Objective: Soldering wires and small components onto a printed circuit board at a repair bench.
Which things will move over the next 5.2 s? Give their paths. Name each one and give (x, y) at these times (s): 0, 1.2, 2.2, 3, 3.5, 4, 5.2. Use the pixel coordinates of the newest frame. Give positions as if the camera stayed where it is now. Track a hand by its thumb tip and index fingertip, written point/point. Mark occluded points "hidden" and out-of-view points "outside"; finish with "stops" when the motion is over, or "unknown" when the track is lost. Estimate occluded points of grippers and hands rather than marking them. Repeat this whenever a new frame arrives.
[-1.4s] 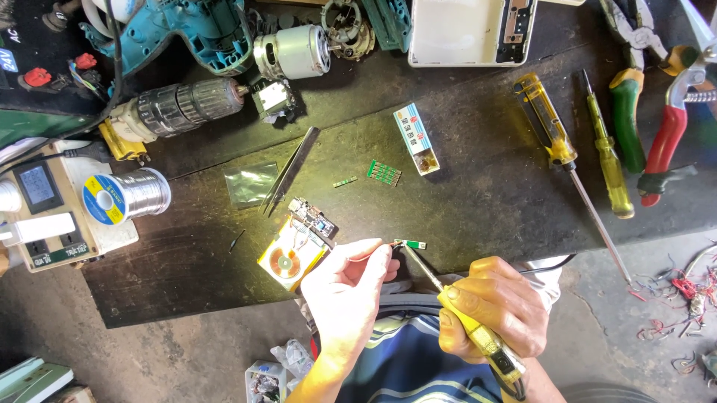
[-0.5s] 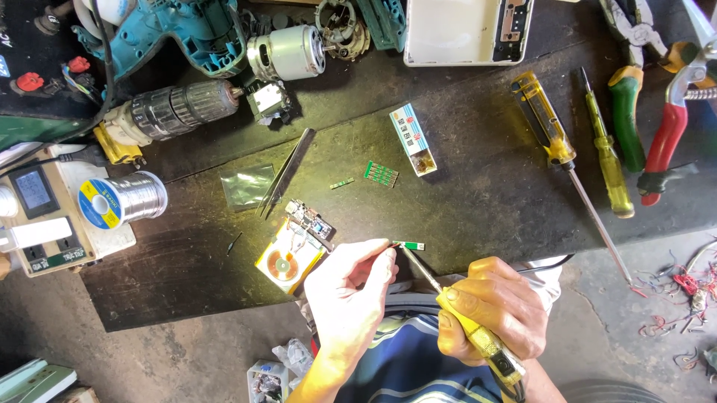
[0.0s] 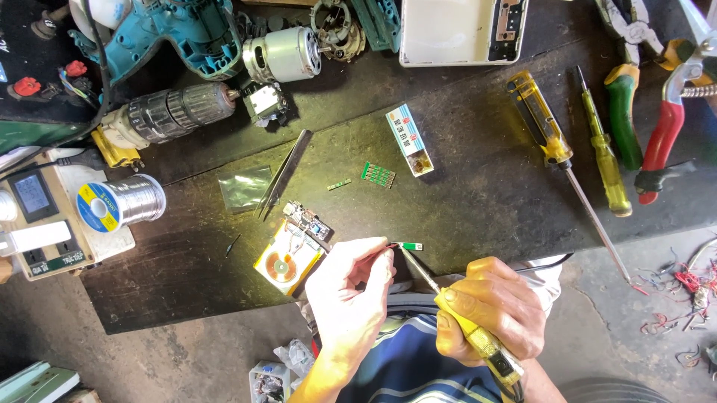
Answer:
yellow soldering iron: (459, 313) (461, 315) (456, 315) (472, 315) (481, 320) (482, 320) (448, 318)
right hand: (444, 312)/(449, 296) (444, 326)/(452, 298) (436, 323)/(446, 298) (460, 320)/(462, 311) (467, 333)/(474, 316) (460, 319)/(478, 315) (426, 330)/(436, 315)

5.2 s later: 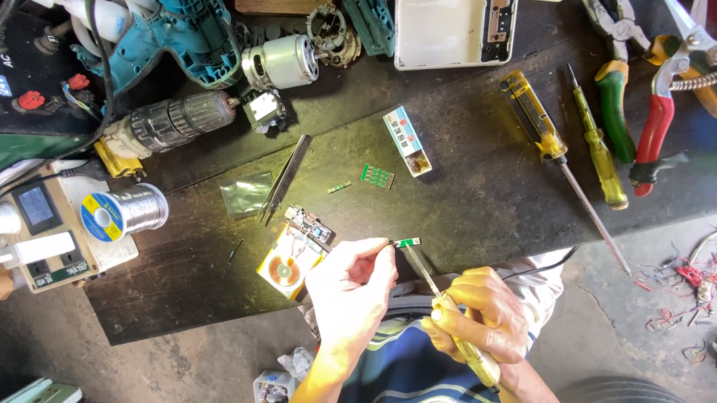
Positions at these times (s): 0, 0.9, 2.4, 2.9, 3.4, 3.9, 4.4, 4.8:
right hand: (431, 328)/(439, 313) (429, 308)/(439, 309) (423, 310)/(428, 309) (423, 312)/(426, 307) (428, 320)/(443, 307) (435, 314)/(454, 296) stops

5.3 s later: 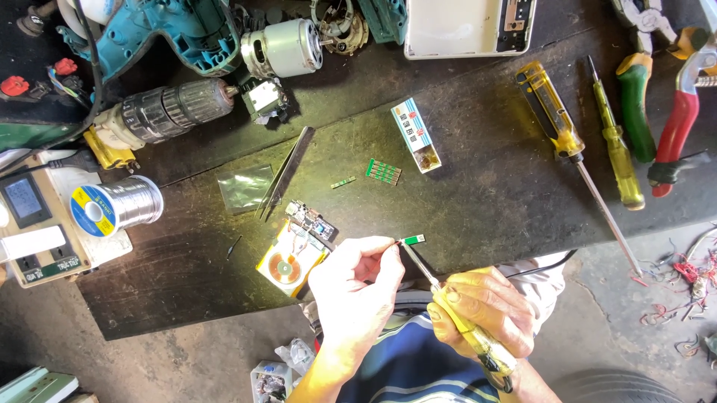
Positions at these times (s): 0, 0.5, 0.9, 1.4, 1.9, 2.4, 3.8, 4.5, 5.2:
yellow soldering iron: (455, 310) (458, 311) (457, 309) (495, 302) (481, 280) (463, 301) (447, 307) (449, 307) (455, 309)
right hand: (436, 311)/(455, 297) (439, 317)/(456, 296) (441, 317)/(457, 297) (467, 322)/(484, 312) (452, 292)/(464, 282) (457, 329)/(452, 304) (444, 327)/(435, 303) (445, 323)/(438, 305) (454, 322)/(444, 302)

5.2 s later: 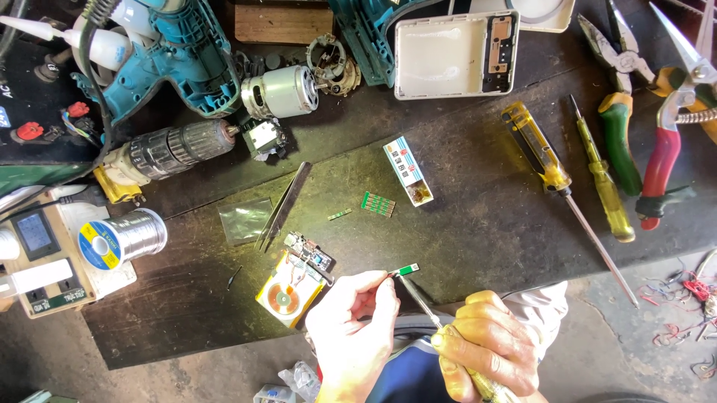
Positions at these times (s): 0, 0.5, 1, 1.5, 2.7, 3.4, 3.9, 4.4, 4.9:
yellow soldering iron: (451, 345) (449, 342) (447, 341) (447, 341) (458, 335) (456, 333) (483, 331) (426, 339) (411, 340)
small green circuit board with red and black wires: (404, 270) (404, 269) (404, 268) (404, 268) (404, 269) (404, 268) (402, 270) (398, 331) (367, 330)
left hand: (390, 284)/(388, 277) (389, 282)/(390, 278) (388, 281)/(393, 280) (386, 281)/(391, 282) (387, 280)/(392, 278) (387, 282)/(391, 278) (386, 308)/(374, 277) (370, 354)/(352, 333) (343, 352)/(326, 318)
right hand: (450, 359)/(440, 337) (445, 368)/(432, 334) (441, 366)/(431, 331) (443, 363)/(431, 330) (457, 350)/(450, 335) (458, 353)/(451, 333) (492, 379)/(479, 333) (392, 344)/(408, 342) (380, 352)/(398, 348)

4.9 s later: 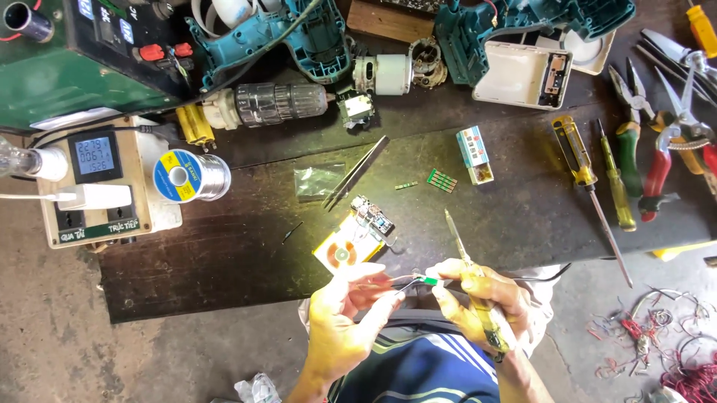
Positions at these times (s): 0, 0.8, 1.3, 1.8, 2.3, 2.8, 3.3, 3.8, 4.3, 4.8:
yellow soldering iron: (476, 285) (487, 260) (490, 260) (479, 288) (450, 309) (486, 288) (460, 292) (455, 286) (446, 283) (460, 284)
small green circuit board with red and black wires: (429, 281) (435, 254) (437, 253) (424, 285) (402, 306) (366, 323) (356, 343) (384, 327) (381, 322) (387, 315)
left hand: (398, 304)/(384, 273) (384, 293)/(377, 284) (349, 270)/(337, 223) (417, 327)/(406, 296) (393, 305)/(393, 296) (367, 301)/(366, 296) (397, 335)/(398, 334) (396, 329)/(396, 322) (387, 331)/(391, 319) (391, 307)/(389, 308)
right hand: (440, 300)/(469, 288) (447, 265)/(490, 255) (451, 262)/(490, 253) (441, 295)/(480, 285) (411, 318)/(445, 302) (457, 294)/(486, 290) (429, 305)/(457, 290) (425, 305)/(447, 280) (415, 307)/(437, 278) (430, 281)/(454, 272)

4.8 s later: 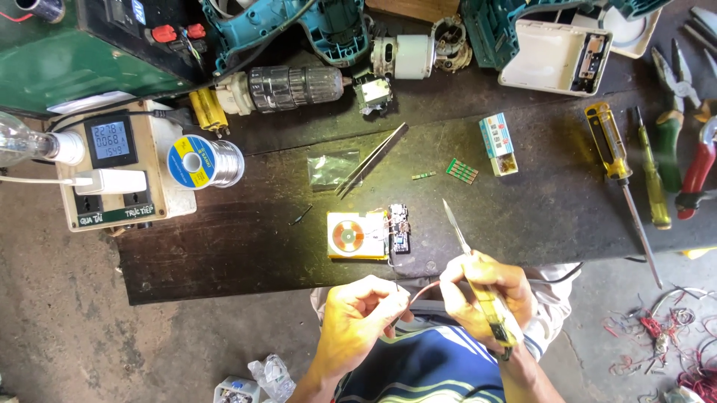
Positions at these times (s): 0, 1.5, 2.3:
small green circuit board with red and black wires: (401, 310) (398, 307) (397, 275)
left hand: (405, 303)/(403, 303) (389, 302)/(389, 299) (398, 270)/(391, 272)
right hand: (446, 277)/(472, 270) (458, 290)/(486, 284) (483, 301)/(478, 278)

